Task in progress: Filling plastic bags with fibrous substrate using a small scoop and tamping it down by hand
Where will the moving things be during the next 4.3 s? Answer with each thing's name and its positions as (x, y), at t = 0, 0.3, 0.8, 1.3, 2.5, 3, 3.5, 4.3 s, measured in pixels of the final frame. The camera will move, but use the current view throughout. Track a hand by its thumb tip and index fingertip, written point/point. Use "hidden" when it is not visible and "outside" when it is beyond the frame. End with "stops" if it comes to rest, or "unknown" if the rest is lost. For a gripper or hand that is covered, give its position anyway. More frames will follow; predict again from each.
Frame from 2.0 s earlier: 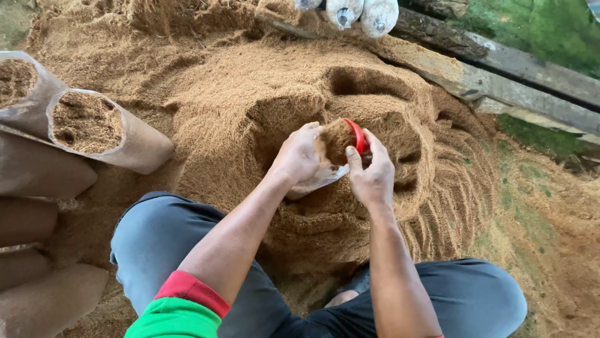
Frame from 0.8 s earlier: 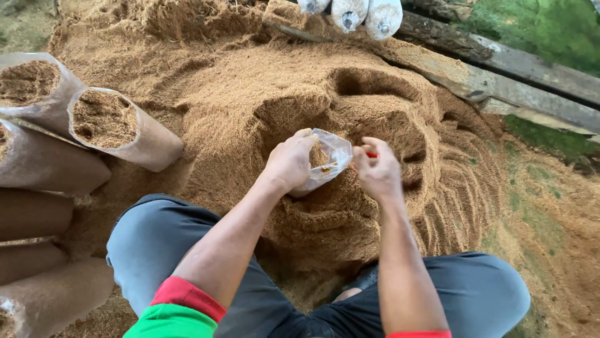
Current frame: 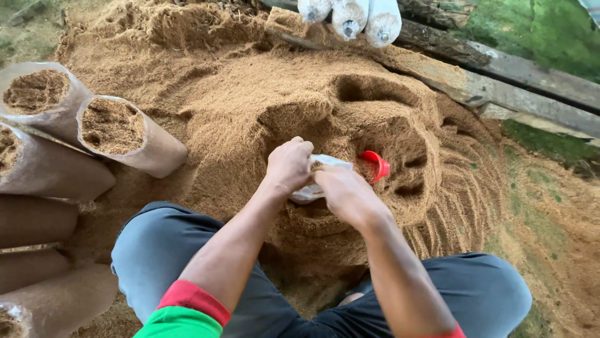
clear plastic bag partly filled with substrate: (315, 180) (313, 183) (310, 182) (315, 175) (318, 176) (327, 182) (305, 185) (310, 186)
left hand: (314, 161)/(307, 161) (312, 159)/(307, 163) (305, 154)/(302, 155) (303, 153)/(294, 152) (308, 152)/(309, 149) (312, 167)/(314, 168) (325, 184)/(324, 188) (328, 190)/(316, 192)
right hand: (325, 186)/(316, 187) (311, 182)/(314, 182) (333, 179)/(339, 177) (332, 180)/(335, 181) (327, 185)/(343, 168) (339, 177)/(342, 177) (337, 185)/(339, 190) (341, 182)/(347, 185)

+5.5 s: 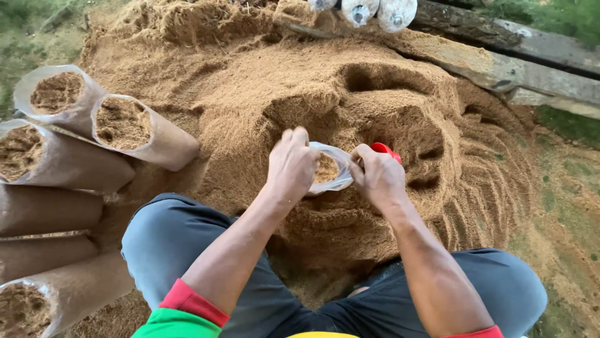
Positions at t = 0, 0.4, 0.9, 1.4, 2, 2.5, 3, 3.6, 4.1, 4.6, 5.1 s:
small red plastic scoop: (386, 152) (386, 152) (386, 152) (386, 152) (386, 152) (386, 152) (386, 158) (389, 151) (349, 143) (420, 160) (390, 164)
clear plastic bag partly filled with substrate: (326, 169) (324, 170) (326, 168) (324, 167) (318, 168) (316, 171) (325, 168) (336, 161) (329, 163) (331, 156) (333, 158)
left hand: (315, 164)/(314, 163) (302, 169)/(315, 161) (306, 163)/(320, 154) (300, 162)/(315, 147) (295, 160)/(303, 162) (292, 152)/(292, 153) (309, 156)/(302, 165) (326, 145)/(323, 157) (324, 136)/(328, 145) (318, 135)/(318, 149) (321, 138)/(320, 150)
right hand: (351, 165)/(354, 165) (347, 157)/(345, 164) (317, 176)/(314, 173) (314, 188)/(318, 183) (343, 166)/(349, 158) (341, 151)/(340, 151) (374, 165)/(392, 152) (397, 155)/(401, 154) (342, 162)/(360, 135) (412, 165)/(435, 157) (388, 168)/(393, 170)

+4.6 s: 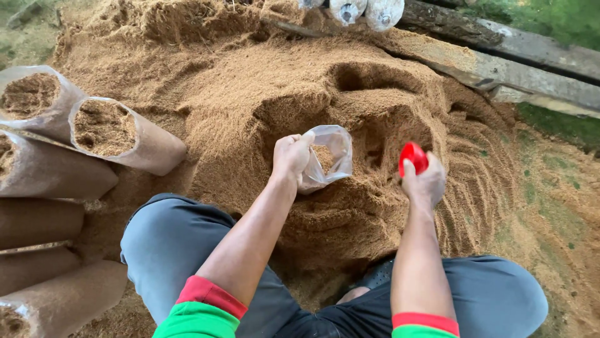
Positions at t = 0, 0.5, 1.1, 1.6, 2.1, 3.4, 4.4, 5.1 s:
small red plastic scoop: (412, 159) (382, 163) (397, 139) (346, 143) (368, 165) (391, 172) stops
clear plastic bag partly filled with substrate: (326, 157) (328, 159) (334, 156) (321, 162) (321, 162) (312, 169) (309, 160) (300, 173)
left hand: (312, 136)/(313, 150) (315, 139)/(315, 151) (326, 139)/(322, 152) (319, 134)/(316, 148) (304, 143)/(302, 154) (289, 161)/(286, 167) (285, 154)/(278, 165) (321, 175)/(323, 180)
right hand: (404, 163)/(426, 155) (380, 167)/(384, 169) (402, 145)/(399, 143) (342, 160)/(358, 135) (367, 167)/(383, 167) (299, 186)/(300, 185) (290, 187)/(293, 180) (320, 159)/(331, 161)

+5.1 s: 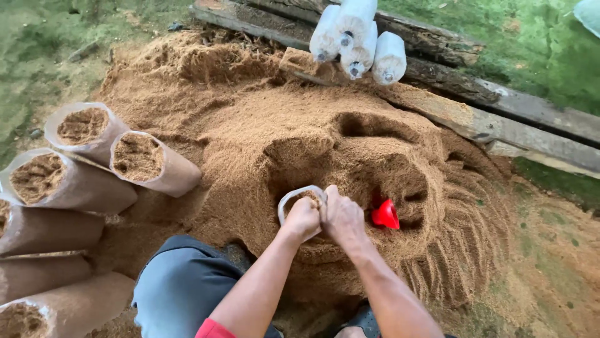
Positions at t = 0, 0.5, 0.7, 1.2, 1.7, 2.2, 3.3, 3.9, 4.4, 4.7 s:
clear plastic bag partly filled with substrate: (301, 209) (302, 213) (303, 216) (303, 215) (304, 214) (305, 212) (310, 209) (308, 209) (313, 211) (313, 209)
left hand: (320, 213)/(322, 218) (316, 205)/(316, 206) (320, 220)/(321, 215) (315, 226)/(309, 225) (317, 216)/(314, 213) (309, 217)/(309, 212) (324, 211)/(325, 213) (287, 210)/(284, 199) stops
right hand: (319, 200)/(329, 202) (327, 210)/(328, 208) (327, 215)/(328, 210) (329, 210)/(331, 207) (329, 215)/(330, 210) (333, 208)/(333, 205) (332, 207)/(334, 207) (335, 203)/(338, 191) (299, 221)/(297, 221) (296, 207)/(298, 206)

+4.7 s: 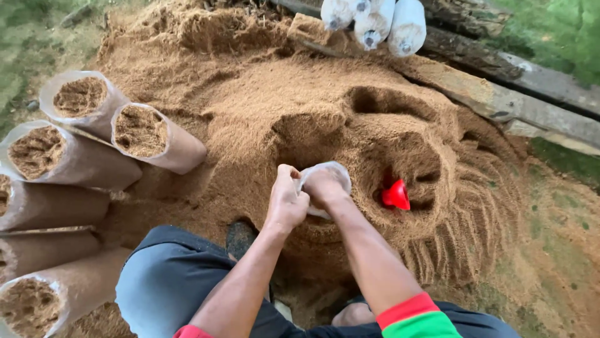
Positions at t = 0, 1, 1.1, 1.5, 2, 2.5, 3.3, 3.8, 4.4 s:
small red plastic scoop: (396, 195) (396, 195) (396, 195) (396, 195) (396, 195) (396, 195) (396, 195) (396, 195) (381, 182)
clear plastic bag partly filled with substrate: (323, 188) (315, 189) (316, 188) (319, 188) (322, 184) (322, 180) (324, 183) (324, 181) (332, 172)
left hand: (298, 193)/(294, 176) (286, 191)/(283, 188) (294, 194)/(286, 172) (289, 183)/(283, 178) (299, 176)/(294, 172) (299, 180)/(292, 170) (321, 161)/(331, 159) (310, 168)/(323, 166) (324, 157)/(335, 149)
right hand: (306, 186)/(307, 184) (342, 182)/(341, 181) (342, 184)/(341, 183) (349, 175)/(356, 175) (342, 162)/(346, 159) (347, 179)/(352, 156) (343, 157)/(348, 138) (409, 184)/(424, 194) (385, 183)/(393, 191)

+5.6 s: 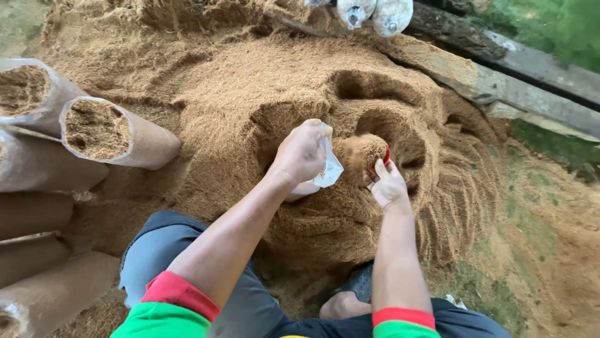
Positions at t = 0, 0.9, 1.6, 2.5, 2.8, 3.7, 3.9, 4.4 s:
small red plastic scoop: (377, 155) (334, 149) (359, 167) (386, 191) stops
clear plastic bag partly filled with substrate: (321, 167) (301, 177) (310, 170) (316, 173) (321, 170) (313, 164) (315, 164) (316, 171)
left hand: (318, 147)/(331, 149) (306, 139)/(328, 130) (303, 150)/(323, 141) (304, 160)/(326, 148) (305, 163)/(322, 149) (299, 156)/(298, 157) (302, 156)/(300, 156) (307, 160)/(300, 159)
right hand: (377, 159)/(379, 157) (316, 164)/(346, 141) (359, 173)/(379, 173) (333, 164)/(331, 143) (363, 159)/(361, 159) (336, 161)/(337, 156) (335, 165)/(337, 164) (314, 173)/(313, 167)

